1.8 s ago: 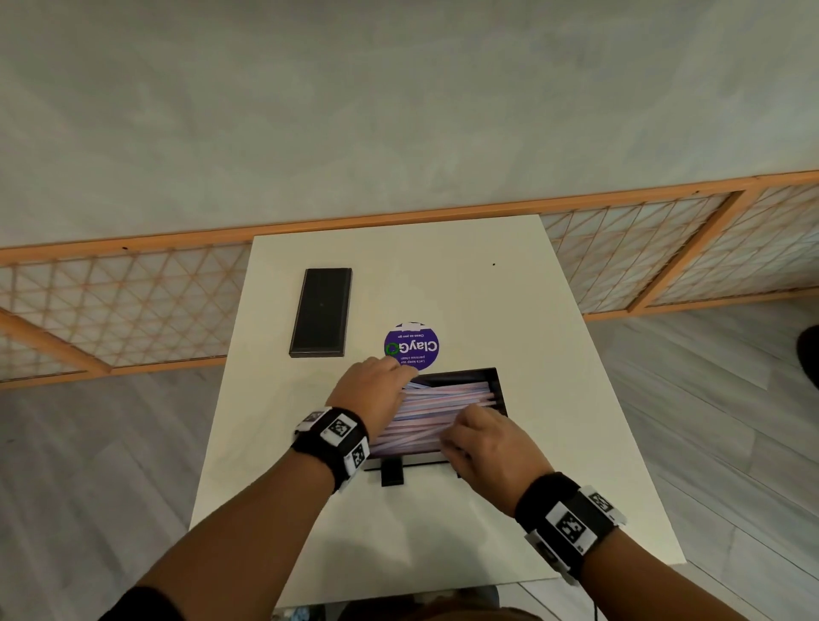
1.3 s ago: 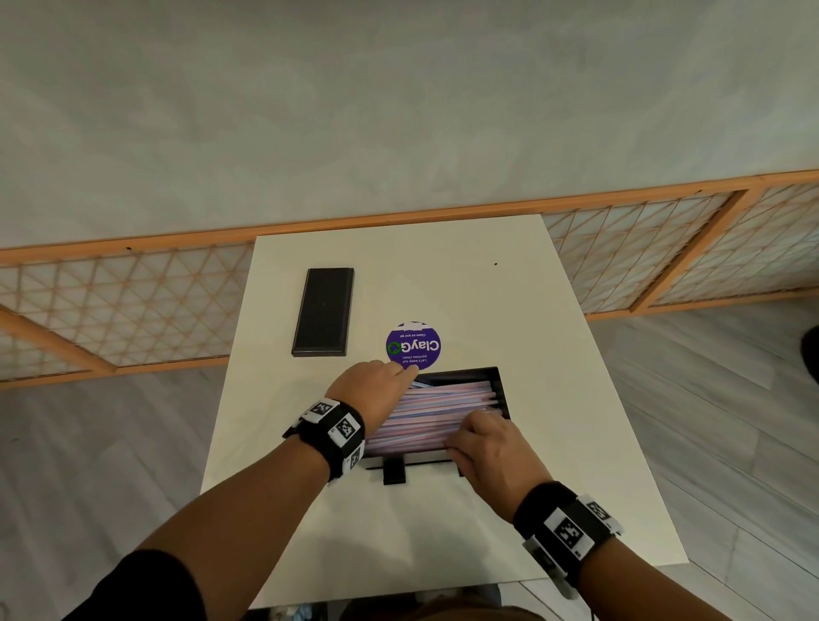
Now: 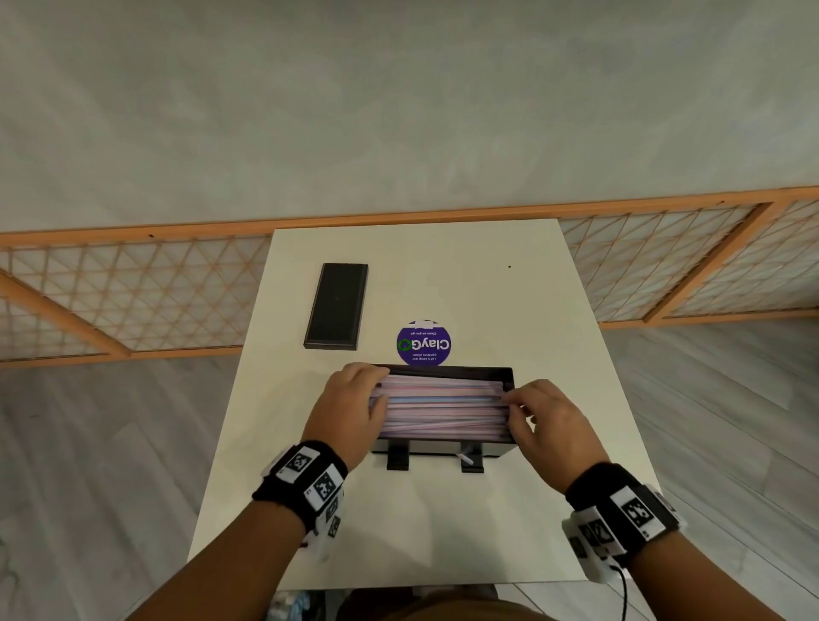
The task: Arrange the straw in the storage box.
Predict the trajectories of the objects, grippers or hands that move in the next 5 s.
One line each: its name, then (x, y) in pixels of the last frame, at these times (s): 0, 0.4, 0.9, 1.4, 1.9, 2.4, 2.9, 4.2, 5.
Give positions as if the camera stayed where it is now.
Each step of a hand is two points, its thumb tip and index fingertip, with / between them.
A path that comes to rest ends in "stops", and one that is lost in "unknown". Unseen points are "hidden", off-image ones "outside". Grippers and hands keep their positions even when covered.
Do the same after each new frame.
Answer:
bundle of pastel straws: (443, 407) (442, 405) (442, 405) (442, 405) (442, 405) (442, 405) (430, 411) stops
single pink straw: (465, 458) (465, 458) (475, 468) (486, 477) (498, 488) (490, 441) hidden hidden hidden
left hand: (382, 395)/(386, 373) (412, 443)/(413, 443) (426, 442)/(430, 450) (425, 443)/(428, 449) (426, 441)/(429, 448) (418, 442)/(423, 448) (391, 418)/(382, 397) (424, 440)/(415, 398) (419, 447)/(410, 428)
right hand: (515, 409)/(504, 404) (502, 473)/(510, 492) (474, 492)/(487, 475) (492, 486)/(494, 484) (537, 529)/(543, 529) (545, 439)/(557, 440) (482, 416)/(490, 420) (416, 459)/(426, 409) (415, 440)/(431, 409)

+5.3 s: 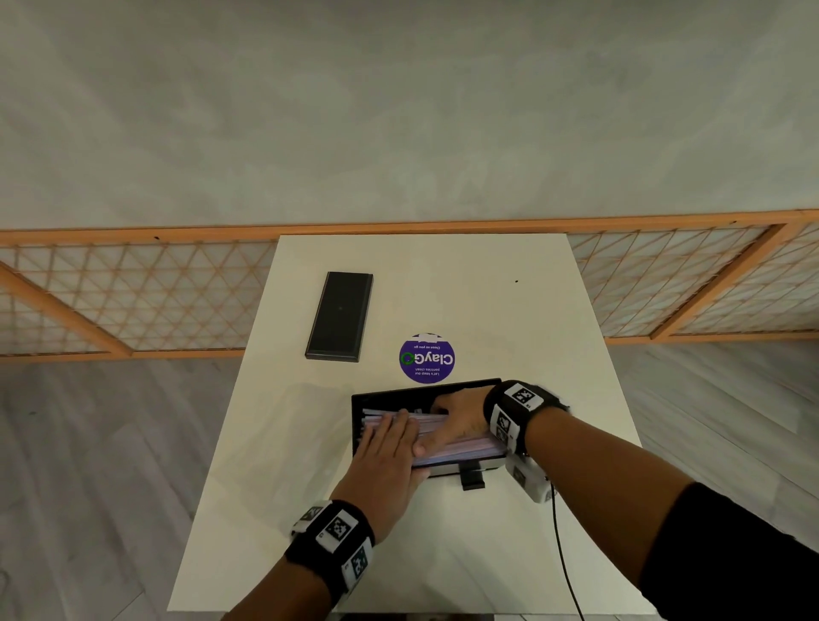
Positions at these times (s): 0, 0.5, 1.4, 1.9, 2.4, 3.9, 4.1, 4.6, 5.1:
bundle of pastel straws: (429, 435) (430, 430) (431, 422) (442, 421) (437, 423) (430, 429) (430, 431) (432, 430) (442, 429)
left hand: (422, 473)/(409, 440) (426, 468)/(411, 425) (427, 445)/(385, 402) (429, 419)/(401, 411) (423, 416)/(380, 409) (431, 463)/(410, 423) (438, 471)/(407, 409) (444, 461)/(407, 404) (434, 416)/(374, 405)
right hand: (417, 453)/(429, 417) (430, 440)/(429, 415) (465, 452)/(483, 458) (477, 466)/(483, 456) (452, 439)/(470, 401) (451, 448)/(454, 431) (451, 436)/(456, 424) (464, 423)/(461, 411) (499, 414)/(487, 391)

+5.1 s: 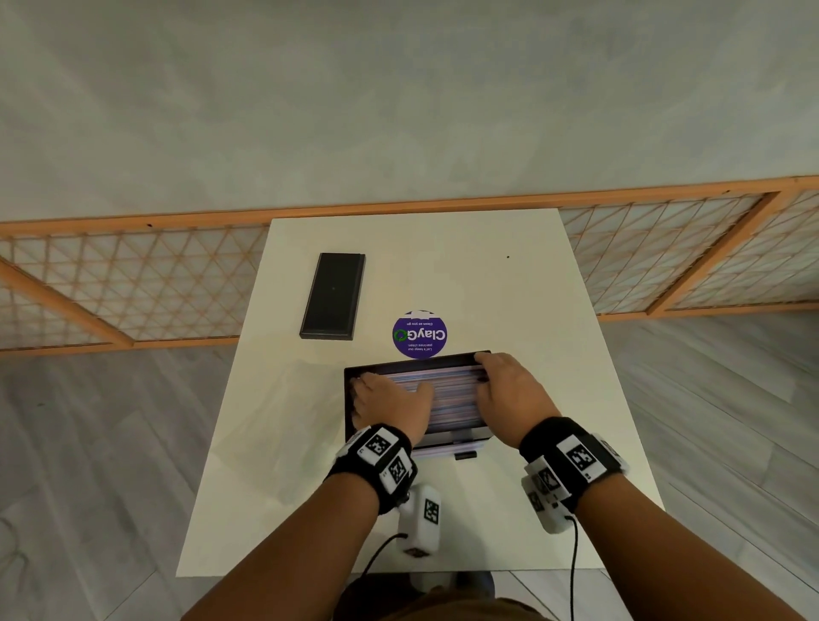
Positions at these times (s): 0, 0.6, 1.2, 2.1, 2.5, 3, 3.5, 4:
pair of pink straws: (431, 451) (431, 451) (423, 452) (456, 480) (404, 387) hidden hidden hidden
left hand: (424, 386)/(366, 379) (403, 434)/(399, 448) (428, 451)/(435, 474) (458, 471)/(461, 478) (417, 402)/(423, 419) (415, 420)/(383, 399) (418, 391)/(367, 363) (415, 382)/(372, 377)
right hand: (485, 380)/(474, 360) (479, 402)/(472, 389) (491, 412)/(495, 406) (463, 458)/(459, 418) (458, 399)/(443, 388) (439, 412)/(445, 415) (480, 402)/(479, 378) (489, 398)/(487, 358)

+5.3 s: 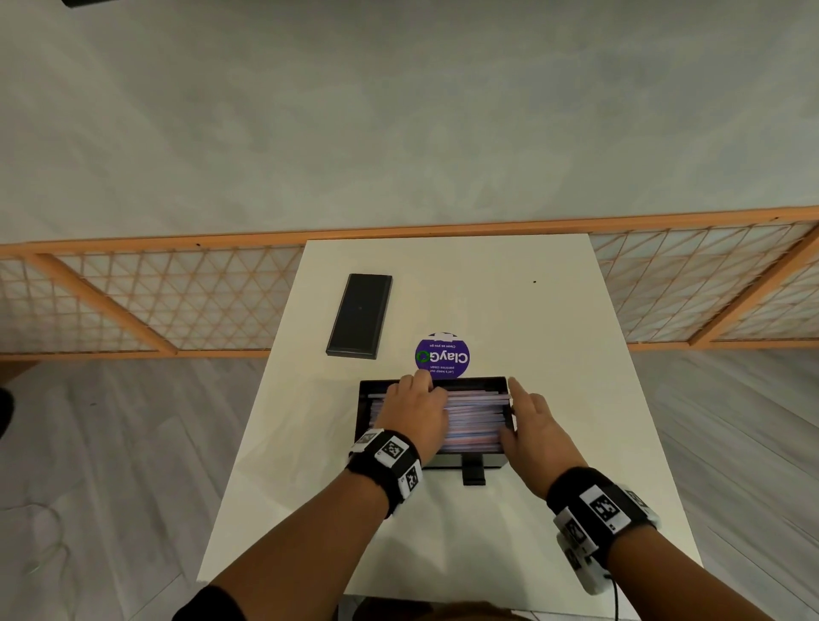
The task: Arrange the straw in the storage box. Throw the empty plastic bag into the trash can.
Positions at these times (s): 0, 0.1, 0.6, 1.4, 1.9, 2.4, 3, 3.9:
clear plastic bag: (298, 448) (298, 448) (298, 448) (298, 448) (300, 461) (310, 492) (249, 533) (205, 615)
left hand: (443, 406)/(441, 397) (445, 405)/(441, 394) (422, 413)/(421, 392) (426, 420)/(420, 412) (343, 509)/(330, 452) (318, 534)/(321, 518) (238, 511)/(238, 513) outside/(188, 618)
right hand: (505, 427)/(512, 379) (505, 425)/(506, 383) (495, 397)/(493, 396) (486, 533)/(474, 513) (495, 596)/(486, 568) (415, 572)/(416, 541) (219, 535)/(190, 505) (285, 576)/(284, 558)

